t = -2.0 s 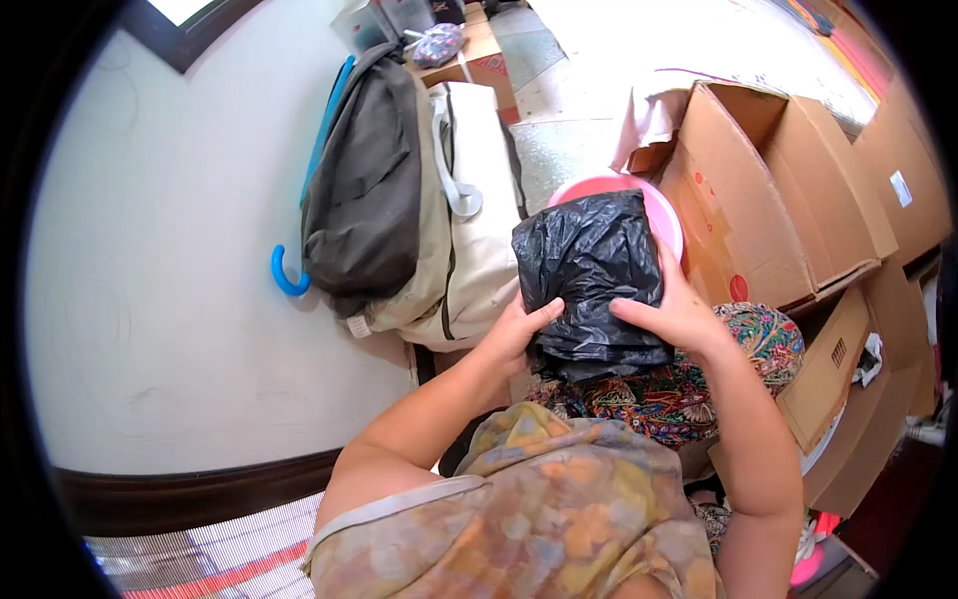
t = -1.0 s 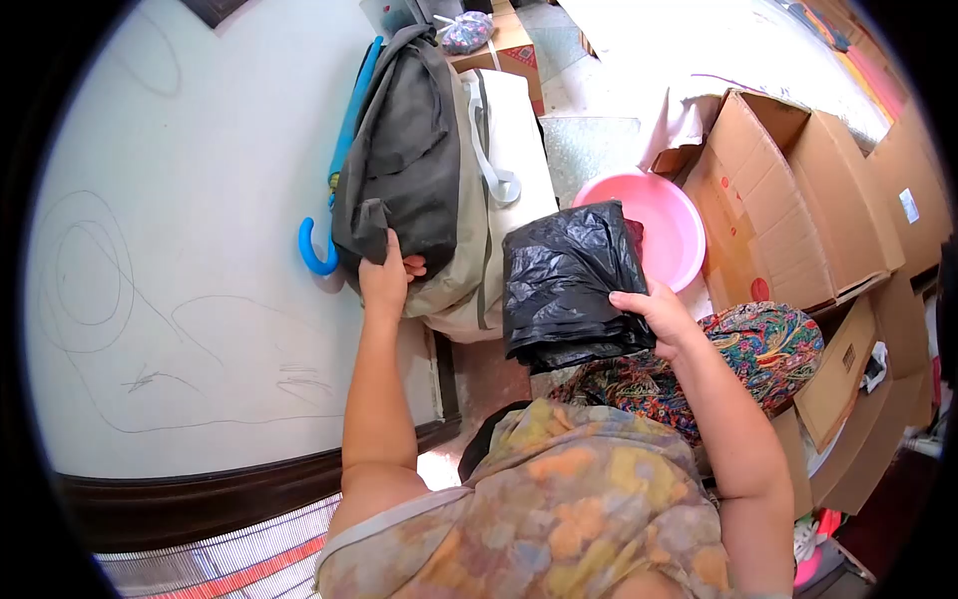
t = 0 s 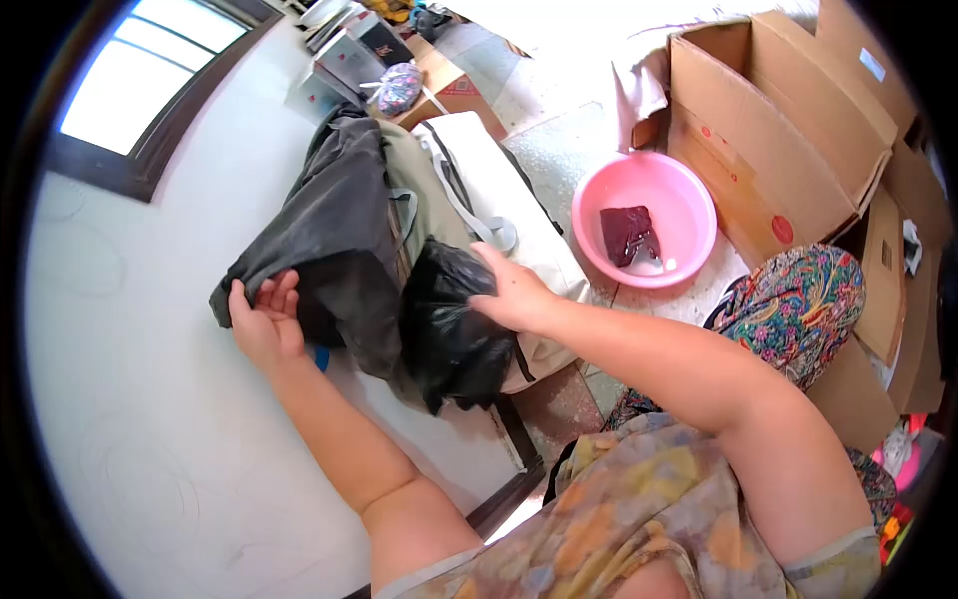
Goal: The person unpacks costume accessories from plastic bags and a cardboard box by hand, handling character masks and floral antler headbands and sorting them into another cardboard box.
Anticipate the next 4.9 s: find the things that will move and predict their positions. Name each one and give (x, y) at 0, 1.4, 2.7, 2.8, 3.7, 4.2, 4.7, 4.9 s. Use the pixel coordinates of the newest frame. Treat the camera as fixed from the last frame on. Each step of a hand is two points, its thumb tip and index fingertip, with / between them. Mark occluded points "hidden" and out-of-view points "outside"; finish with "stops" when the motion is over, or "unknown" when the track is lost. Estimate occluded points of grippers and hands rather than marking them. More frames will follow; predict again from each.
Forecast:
dark grey fabric bag: (329, 232) hidden (503, 142) stops
large open cardboard box: hidden (927, 385) (912, 313) (906, 304) (867, 318) (873, 321) (871, 324) (864, 326)
white dotted plastic bag: hidden (869, 279) (869, 279) (869, 279) (869, 279) (869, 279) (846, 323) (849, 326)
left hand: (235, 280)/(261, 281) (919, 343)/(930, 335) (897, 283)/(904, 289) (896, 281)/(902, 288) (880, 273)/(880, 264) (852, 282)/(849, 263) (867, 291)/(874, 271) (855, 293)/(868, 295)
right hand: (476, 302)/(475, 257) outside (891, 405)/(904, 391) (874, 374)/(887, 358) (824, 408)/(830, 409) (854, 338)/(861, 331) (842, 295)/(845, 291) (831, 314)/(836, 307)

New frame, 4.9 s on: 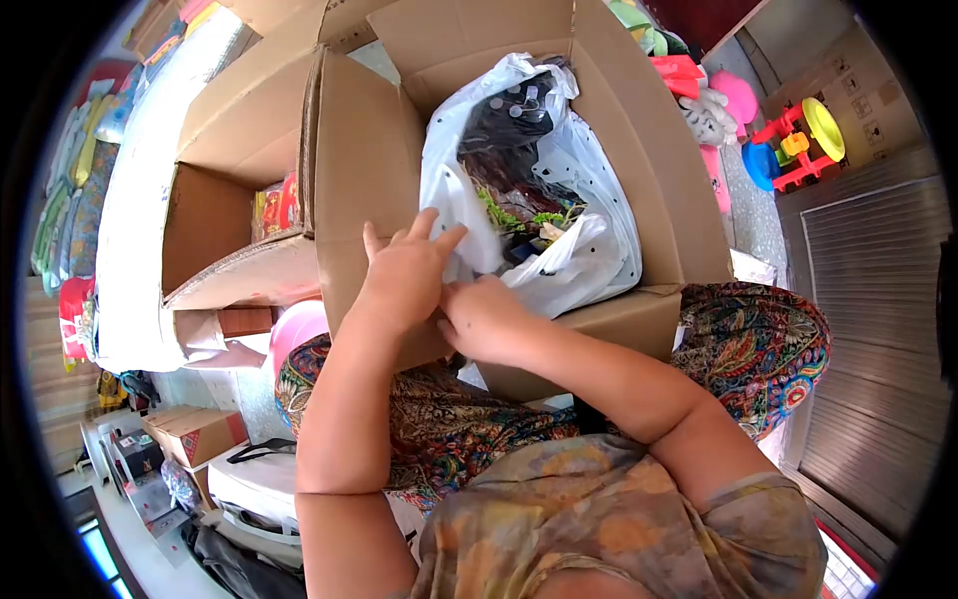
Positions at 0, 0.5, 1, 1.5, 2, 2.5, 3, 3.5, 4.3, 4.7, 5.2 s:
white dotted plastic bag: (527, 192) (529, 196) (534, 213) (531, 231) (530, 219) (538, 205) (555, 220) (538, 224) (542, 190) stops
left hand: (433, 268)/(452, 231) (431, 271)/(436, 265) (432, 267)/(442, 260) (481, 263)/(496, 242) (457, 271)/(467, 212) (418, 229)/(434, 174) (432, 238)/(456, 182) (429, 236)/(436, 219) (424, 237)/(432, 197) (422, 221)/(435, 193) (431, 221)/(441, 188)
right hand: (447, 318)/(447, 294) (590, 304)/(580, 295) (583, 384)/(567, 352) (550, 496)/(489, 443) (562, 291)/(549, 270) (597, 283)/(621, 277) (651, 302)/(650, 284) (535, 191)/(541, 193) (570, 144)/(561, 143) (572, 160)/(564, 162) (546, 210)/(548, 201)

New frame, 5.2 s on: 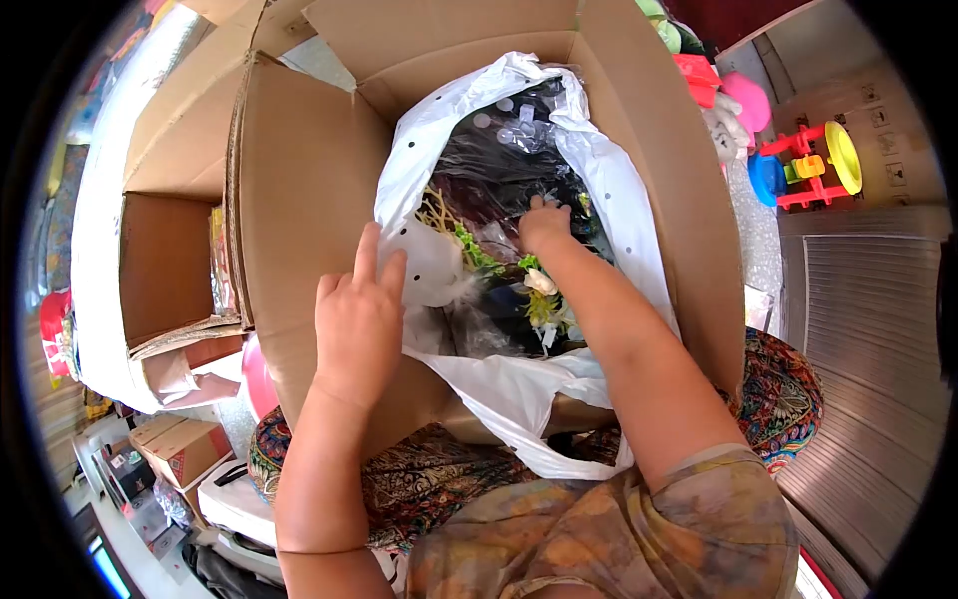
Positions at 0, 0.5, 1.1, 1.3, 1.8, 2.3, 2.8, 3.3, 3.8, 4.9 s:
white dotted plastic bag: (516, 255) (517, 246) (507, 256) (483, 270) (482, 298) (507, 330) (508, 310) (473, 387) stops
red and black masks in clear wrap: (486, 207) (490, 201) (527, 208) (512, 224) (466, 317) (387, 349) (236, 390) (249, 152) (262, 194) (204, 173)
left hand: (384, 299)/(394, 257) (382, 306)/(389, 256) (380, 304)/(387, 260) (378, 303)/(380, 276) (378, 306)/(377, 277) (396, 309)/(385, 272) (402, 312)/(396, 274) (319, 324)/(355, 221) (305, 251)/(333, 231) (198, 255)/(209, 226)
right hand: (527, 237)/(530, 223) (535, 210)/(535, 205) (542, 160)/(564, 173) (540, 178)/(565, 183) (611, 232)/(621, 235) (712, 298)/(703, 255) (772, 232)/(787, 176) (456, 266)/(448, 256) (366, 401)/(337, 358) (537, 182)/(532, 177)

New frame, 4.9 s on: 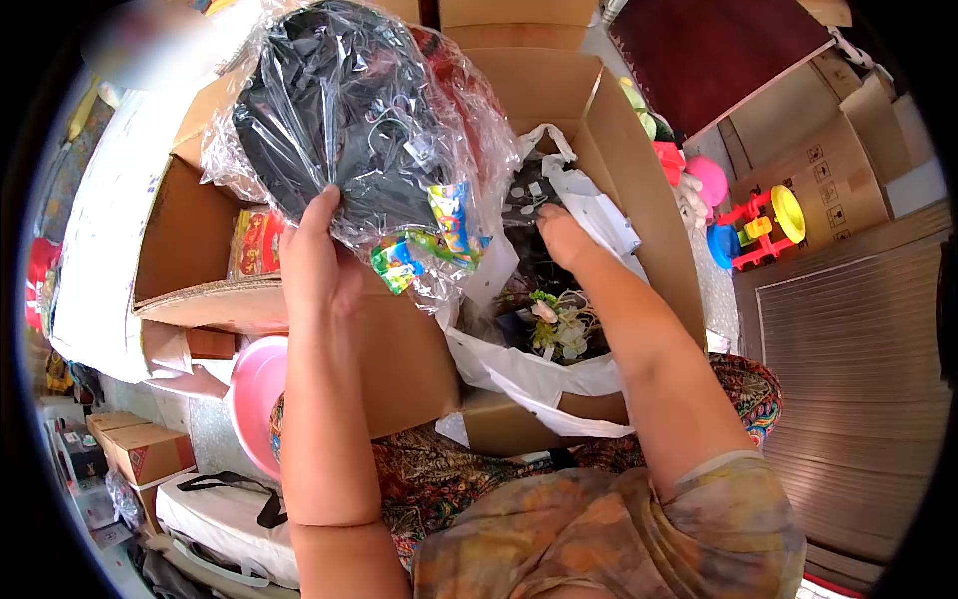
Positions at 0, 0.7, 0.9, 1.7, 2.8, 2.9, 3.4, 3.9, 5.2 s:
red and black masks in clear wrap: (359, 135) (341, 138) (315, 133) (265, 151) (383, 121) (364, 126) (386, 141) (498, 208) (333, 171)
silver and blue mask in clear wrap: (531, 225) (543, 157) (564, 121) (342, 130) hidden hidden hidden hidden (237, 134)
black mask in clear wrap: (527, 192) hidden hidden (347, 139) (498, 164) (534, 149) (697, 192) (648, 205) (389, 65)
left hand: (334, 190)/(341, 176) (311, 190)/(320, 178) (289, 195)/(294, 177) (339, 191)/(343, 168) (388, 207)/(366, 175) (371, 209)/(349, 179) (344, 183)/(356, 166) (437, 218)/(439, 195) (287, 236)/(304, 206)
right hand: (547, 231)/(543, 227) (621, 139)/(615, 132) (670, 117)/(665, 114) (415, 269)/(412, 261) (569, 151)/(573, 129) (615, 142)/(613, 114) (749, 149)/(735, 128) (594, 155)/(574, 125) (532, 234)/(537, 234)

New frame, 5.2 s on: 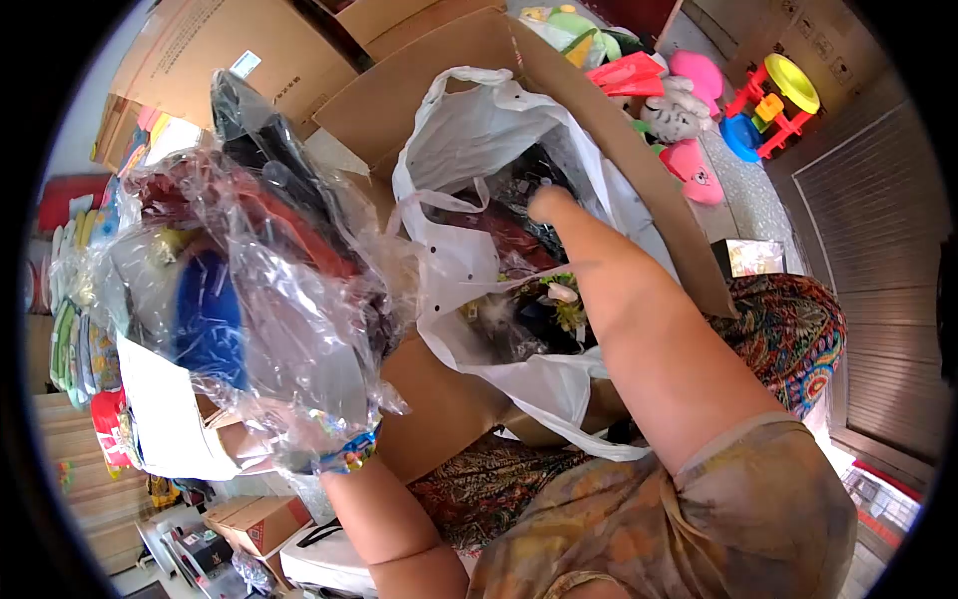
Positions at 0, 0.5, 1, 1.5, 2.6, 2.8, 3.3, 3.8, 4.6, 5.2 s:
red and black masks in clear wrap: (277, 285) (254, 295) (258, 294) (265, 296) (363, 261) (364, 270) (286, 299) (164, 410) (123, 405) (165, 397)
silver and blue mask in clear wrap: (187, 307) (153, 296) (158, 311) (170, 301) (288, 306) (275, 311) (176, 319) (196, 313) (190, 298) (203, 293)
black mask in clear wrap: (277, 157) (252, 191) (251, 187) (251, 176) (399, 168) (397, 177) (308, 201) hidden hidden hidden
black mask in clear wrap: (531, 195) (529, 193) (531, 204) (535, 212) (379, 115) (382, 121) (330, 168) hidden hidden hidden
red mask in clear wrap: (494, 232) (494, 232) (494, 232) (494, 232) (494, 232) (494, 232) (494, 232) (494, 232) (496, 236) (526, 198)
left hand: (267, 358)/(271, 324) (248, 332)/(257, 301) (248, 342)/(256, 308) (237, 343)/(246, 303) (287, 285)/(312, 234) (276, 314)/(300, 263) (242, 339)/(266, 278) (214, 351)/(236, 285) (218, 332)/(247, 264) (214, 349)/(239, 279)
right hand: (532, 208)/(538, 204) (570, 208)/(583, 190) (573, 212)/(577, 202) (555, 176)/(558, 172) (504, 252)/(501, 162) (491, 273)/(475, 162) (396, 218)/(349, 189) (506, 189)/(504, 198) (525, 248)/(534, 245) (555, 167)/(557, 152)

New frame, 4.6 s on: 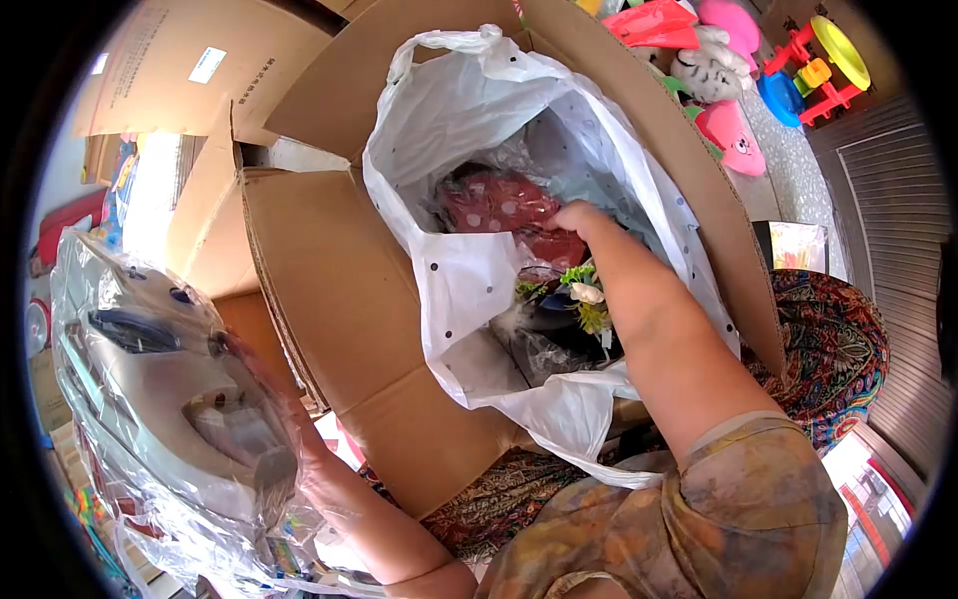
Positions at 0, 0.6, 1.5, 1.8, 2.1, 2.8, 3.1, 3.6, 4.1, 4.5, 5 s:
red and black masks in clear wrap: (150, 517) (180, 489) (238, 419) (295, 402) (386, 378) (416, 370) (345, 358) (335, 383) (426, 409) (407, 405) (172, 410)
silver and blue mask in clear wrap: (172, 389) (181, 385) (181, 463) (203, 437) (268, 395) (294, 375) (240, 389) (235, 414) (346, 440) (436, 420) (152, 404)
black mask in clear wrap: hidden hidden (236, 354) (324, 356) (455, 337) (462, 308) (365, 293) (346, 313) (479, 366) (411, 295) (79, 360)
black mask in clear wrap: hidden hidden (280, 326) (381, 308) (540, 320) (548, 302) (429, 264) (387, 274) (559, 338) (389, 260) (73, 358)
red mask in clear wrap: (509, 214) (538, 186) (617, 349) (635, 398) (677, 396) (691, 366) (647, 356) (612, 364) (637, 430) hidden hidden
left hand: (209, 412)/(218, 336) (208, 437)/(212, 358) (253, 476)/(259, 398) (301, 484)/(308, 404) (333, 465)/(343, 384) (372, 445)/(385, 362) (351, 441)/(365, 358) (358, 466)/(369, 383) (346, 421)/(359, 345) (361, 478)/(356, 392) (189, 436)/(196, 396)
right hand: (542, 230)/(552, 223) (572, 148)/(574, 126) (655, 226)/(594, 160) (532, 318)/(485, 235) (530, 328)/(474, 254) unknown

